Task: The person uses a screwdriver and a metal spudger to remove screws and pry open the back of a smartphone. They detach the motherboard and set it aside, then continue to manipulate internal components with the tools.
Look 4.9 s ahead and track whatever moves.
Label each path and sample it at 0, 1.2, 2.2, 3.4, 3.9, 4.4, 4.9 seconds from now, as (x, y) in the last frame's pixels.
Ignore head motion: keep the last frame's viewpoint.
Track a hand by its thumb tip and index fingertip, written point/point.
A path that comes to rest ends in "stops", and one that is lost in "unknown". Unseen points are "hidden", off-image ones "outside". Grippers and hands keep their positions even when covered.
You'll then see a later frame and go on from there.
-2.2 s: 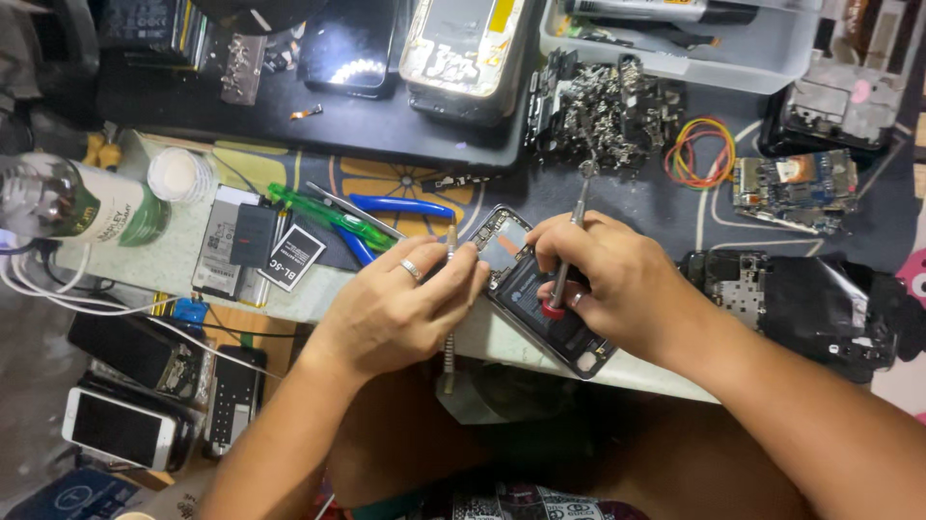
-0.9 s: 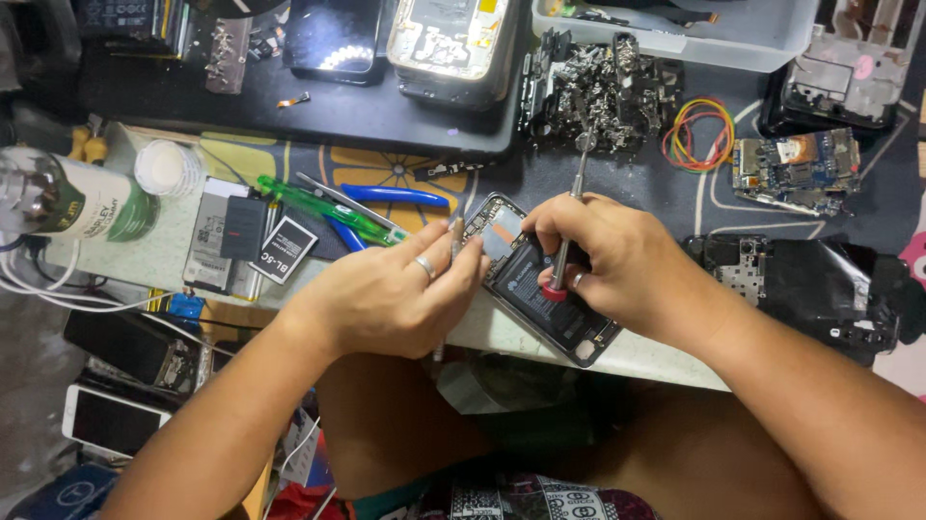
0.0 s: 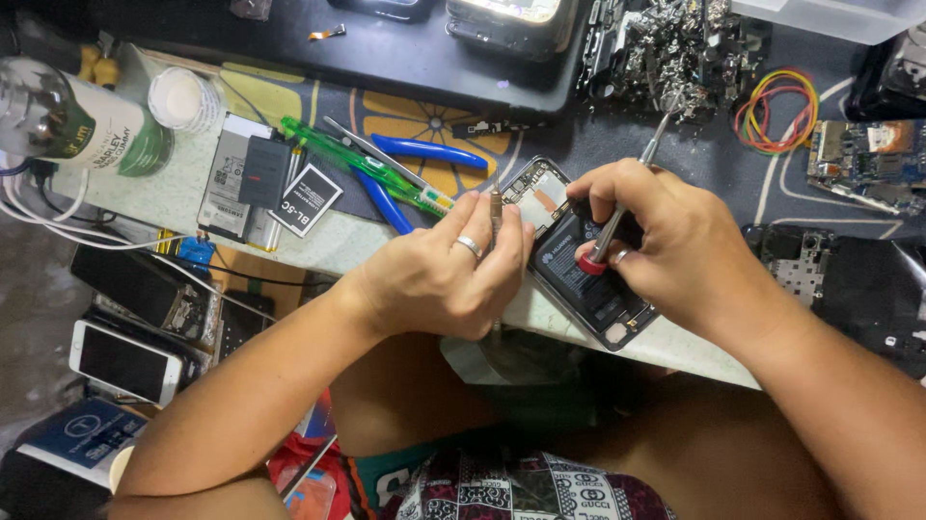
opened black smartphone: (582, 256) (582, 256) (565, 255) (570, 246) (582, 228) (577, 243) (580, 245)
silver screwdriver with red cap: (625, 195) (640, 197) (616, 244) (630, 224) (650, 222) (664, 276) (681, 254)
metal spudger: (496, 246) (487, 249) (449, 255) (466, 223) (461, 214) (449, 237) (483, 249)
left hand: (508, 266)/(516, 216) (513, 277)/(521, 228) (491, 229)/(490, 200) (504, 203)/(487, 201) (505, 208)/(491, 197) (497, 240)/(481, 192) (512, 231)/(514, 221)
right hand: (602, 248)/(604, 203) (595, 249)/(614, 201) (570, 296)/(597, 240) (559, 294)/(610, 221) (581, 263)/(629, 232) (625, 284)/(617, 280) (595, 268)/(648, 261)

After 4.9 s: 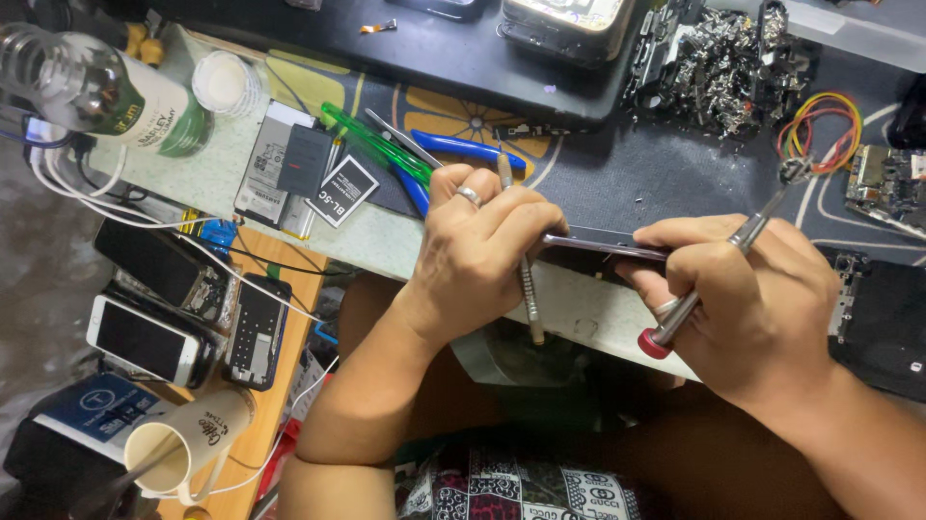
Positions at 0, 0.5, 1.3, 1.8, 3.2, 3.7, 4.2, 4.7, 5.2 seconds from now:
opened black smartphone: (615, 250) (635, 236) (622, 229) (621, 228) (621, 219) (626, 215) (619, 220) (614, 216) (622, 218)
silver screwdriver with red cap: (721, 263) (704, 222) (677, 227) (672, 234) (677, 226) (684, 216) (664, 225) (662, 220) (677, 219)
metal spudger: (521, 248) (525, 251) (413, 234) (446, 145) (444, 157) stops
left hand: (547, 233)/(552, 223) (560, 227)/(567, 205) (417, 187)/(421, 159) (417, 129)/(429, 103) (259, 2)/outside (457, 114)/(454, 37) (497, 111)/(485, 16) (510, 120)/(508, 117) (576, 206)/(570, 205)
right hand: (629, 274)/(688, 268) (630, 249)/(657, 209) (658, 238)/(636, 208) (646, 244)/(630, 211) (643, 229)/(635, 205) (651, 240)/(644, 204) (643, 249)/(627, 212) (622, 235)/(631, 214) (638, 231)/(649, 213)

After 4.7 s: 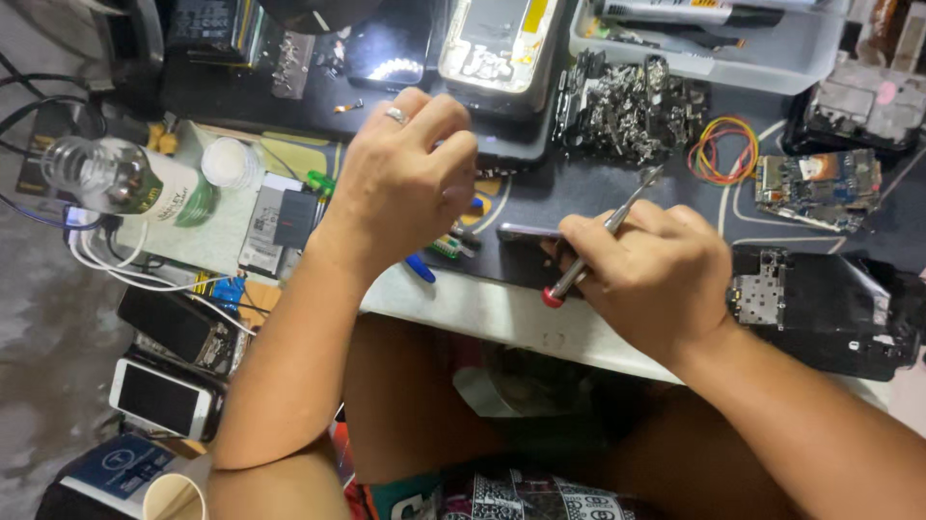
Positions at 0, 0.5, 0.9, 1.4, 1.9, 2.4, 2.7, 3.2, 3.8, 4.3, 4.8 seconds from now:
SIM ejector pin: hidden (532, 226) (550, 232) (552, 233) hidden hidden hidden hidden hidden hidden hidden
left hand: (461, 172)/(457, 170) (519, 232)/(509, 231) (537, 239)/(530, 232) (543, 245)/(531, 235) (547, 245)/(534, 236) (560, 251)/(555, 239) (563, 244)/(558, 232) (546, 242)/(546, 231) (554, 251)/(559, 236) (556, 250)/(564, 237) (560, 243)/(561, 234)
right hand: (571, 255)/(572, 236) (583, 250)/(586, 233) (586, 244)/(583, 237) (588, 254)/(582, 236) (591, 247)/(585, 237) (590, 254)/(581, 236) (576, 250)/(581, 234) (589, 246)/(577, 234) stops

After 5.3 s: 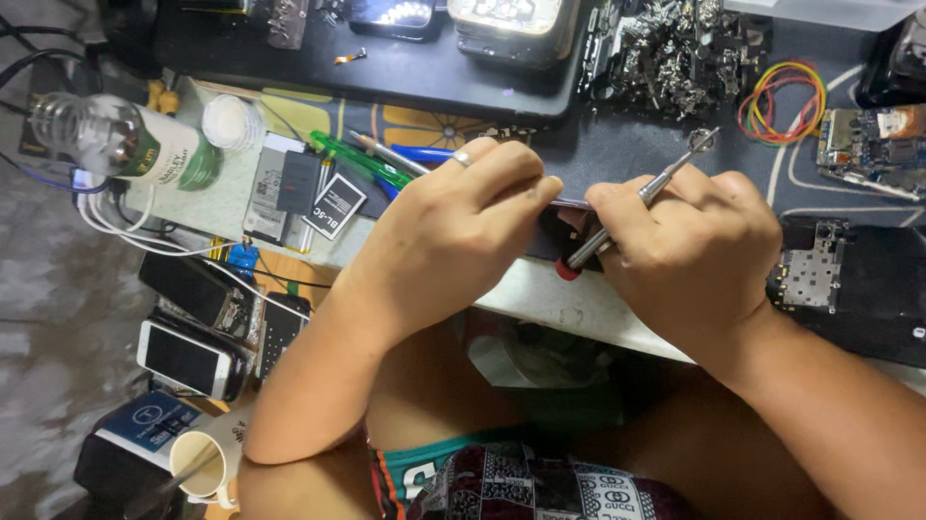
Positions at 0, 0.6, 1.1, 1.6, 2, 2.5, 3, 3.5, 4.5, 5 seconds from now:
opened black smartphone: (576, 214) (575, 219) (573, 223) (570, 217) (590, 216) (642, 233) (603, 223) (600, 232) (574, 252) (574, 252)
silver screwdriver with red cap: (631, 207) (627, 200) (625, 204) (627, 204) (641, 202) (667, 194) (638, 168) (651, 179) (658, 203) (481, 249)
small SIM card tray: hidden hidden (368, 87) (377, 77) (383, 70) stops
phone motherboard with grey shield: hidden hidden hidden hidden hidden (570, 210) (557, 195) (559, 195) (553, 197) (550, 199)
left hand: (529, 215)/(551, 187) (563, 215)/(540, 215) (352, 86)/(338, 90) (377, 86)/(361, 91) (384, 114)/(375, 106) (551, 347)/(561, 369) (485, 376)/(486, 402) (406, 225)/(395, 242) (545, 230)/(582, 213) (471, 276)/(461, 251)
right hand: (628, 211)/(603, 199) (617, 216)/(614, 213) (597, 222)/(596, 206) (574, 213)/(600, 202) (611, 219)/(602, 189) (596, 210)/(619, 172) (590, 199)/(605, 166) (591, 213)/(615, 178) (624, 181)/(612, 150) (611, 199)/(602, 153)

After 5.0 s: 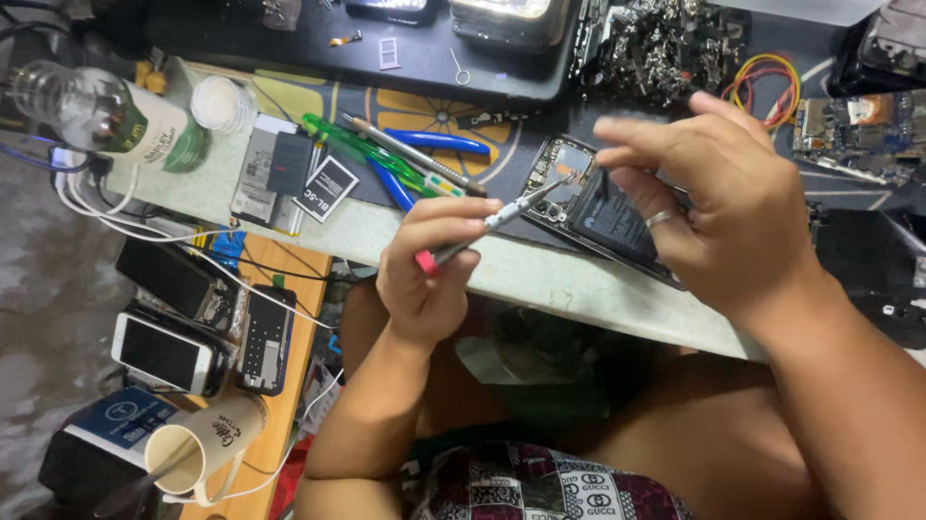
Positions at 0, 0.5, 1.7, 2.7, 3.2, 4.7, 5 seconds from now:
silver screwdriver with red cap: (492, 221) (472, 219) (517, 274) (512, 269) (456, 280) (508, 219) (503, 226)
left hand: (482, 248)/(473, 223) (454, 233)/(455, 211) (534, 293)/(517, 275) (526, 275)/(504, 267) (464, 315)/(447, 287) (535, 221)/(547, 187) (537, 223)/(546, 191)
right hand: (616, 173)/(611, 125) (564, 226)/(557, 181) (586, 222)/(566, 166) (565, 223)/(567, 173) (573, 210)/(585, 199) (577, 226)/(598, 170) (571, 226)/(599, 151)

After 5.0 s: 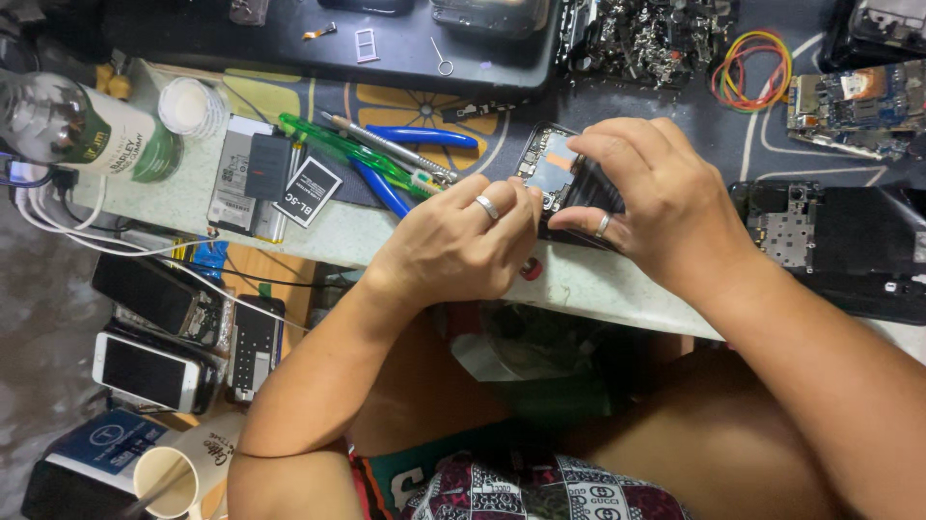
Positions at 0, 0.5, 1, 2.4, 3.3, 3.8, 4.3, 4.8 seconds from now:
opened black smartphone: (590, 194) (584, 194) (587, 195) (600, 218) stops
silver screwdriver with red cap: (488, 225) (481, 226) (480, 231) (471, 209) (489, 172) (490, 169) (488, 180) (485, 189)
phone motherboard with grey shield: (551, 165) (546, 168) (548, 169) (588, 97) (646, 119) (639, 132) (629, 148) (628, 136)
left hand: (522, 221)/(530, 188) (522, 230)/(527, 194) (519, 225)/(526, 192) (503, 141)/(528, 121) (547, 137)/(568, 103) (548, 154)/(570, 130) (565, 166)/(571, 129) (544, 153)/(550, 163)
right hand: (558, 223)/(583, 144) (557, 224)/(577, 144) (557, 225)/(579, 144) (685, 154)/(692, 35) (644, 129)/(671, 77) (635, 143)/(653, 89) (628, 160)/(650, 150) (634, 162)/(670, 48)

